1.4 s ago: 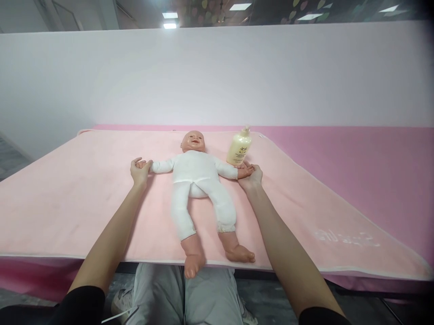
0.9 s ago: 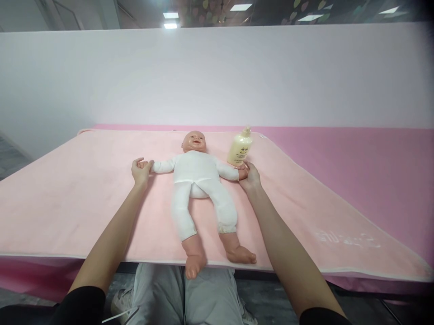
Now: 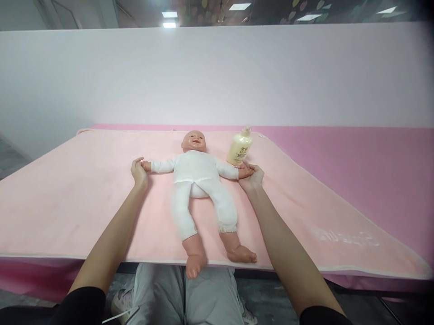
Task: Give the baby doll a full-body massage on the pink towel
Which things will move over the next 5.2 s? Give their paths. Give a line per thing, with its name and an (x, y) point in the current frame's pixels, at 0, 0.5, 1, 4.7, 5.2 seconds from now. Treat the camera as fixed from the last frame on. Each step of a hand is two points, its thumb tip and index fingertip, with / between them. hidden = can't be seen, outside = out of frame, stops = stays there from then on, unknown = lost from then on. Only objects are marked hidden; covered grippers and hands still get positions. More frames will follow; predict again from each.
baby doll with white cloth body: (196, 175) (196, 175) (195, 176) (250, 182) (205, 187)
left hand: (141, 164)/(143, 159) (141, 165)/(143, 159) (146, 168)/(146, 161) (207, 201)/(216, 181) unknown
right hand: (248, 165)/(246, 162) (245, 166)/(244, 162) (250, 173)/(254, 166) unknown

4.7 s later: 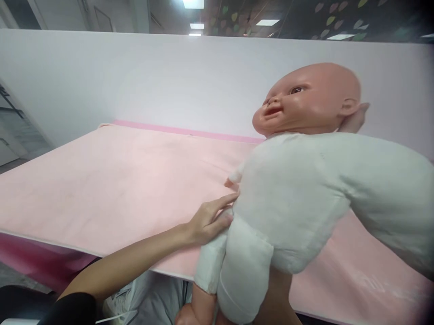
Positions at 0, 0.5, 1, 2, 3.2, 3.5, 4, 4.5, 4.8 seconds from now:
baby doll with white cloth body: (288, 203) (223, 198) (208, 193) (207, 186) (211, 186) stops

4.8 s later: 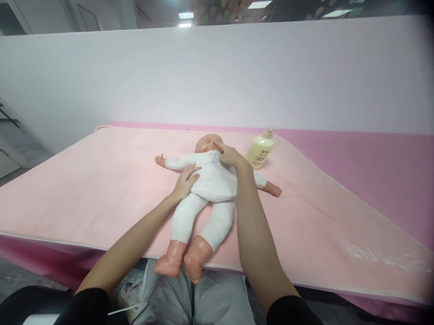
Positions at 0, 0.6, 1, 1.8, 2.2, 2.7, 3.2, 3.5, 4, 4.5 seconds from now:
left hand: (197, 174)/(201, 168) (198, 175)/(202, 168) (198, 174)/(203, 169) (198, 176)/(201, 168) (195, 173)/(200, 167) (195, 173)/(200, 167) (205, 177)/(208, 174) (206, 183)/(211, 177) stops
right hand: (223, 158)/(215, 141) (218, 145)/(223, 148) (214, 147)/(216, 151) (222, 156)/(223, 154) (219, 183)/(219, 184) (209, 194)/(222, 192) (210, 191)/(223, 196) (215, 188)/(220, 193) (227, 171)/(226, 170) (219, 179)/(218, 171)

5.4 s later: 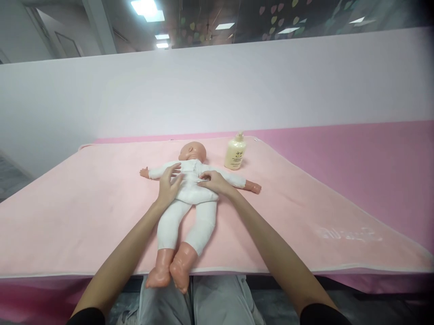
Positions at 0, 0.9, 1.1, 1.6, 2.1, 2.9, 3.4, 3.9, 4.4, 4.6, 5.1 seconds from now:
left hand: (183, 175)/(181, 165) (189, 180)/(190, 168) (188, 180)/(190, 173) (188, 180)/(192, 176) (187, 173)/(190, 166) (185, 171)/(186, 168) (180, 175)/(184, 171) (175, 177)/(178, 175) stops
right hand: (198, 184)/(198, 181) (197, 184)/(198, 180) (198, 184)/(198, 179) (201, 178)/(199, 172) (200, 177)/(199, 177) (200, 170)/(199, 165) (202, 171)/(200, 169) (205, 171)/(202, 168) stops

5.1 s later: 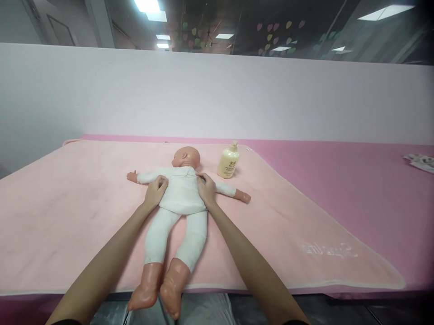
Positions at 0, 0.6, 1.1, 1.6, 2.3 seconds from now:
left hand: (167, 180)/(168, 183) (167, 181)/(168, 183) (165, 183)/(162, 191) (163, 182)/(162, 192) (173, 183)/(172, 179)

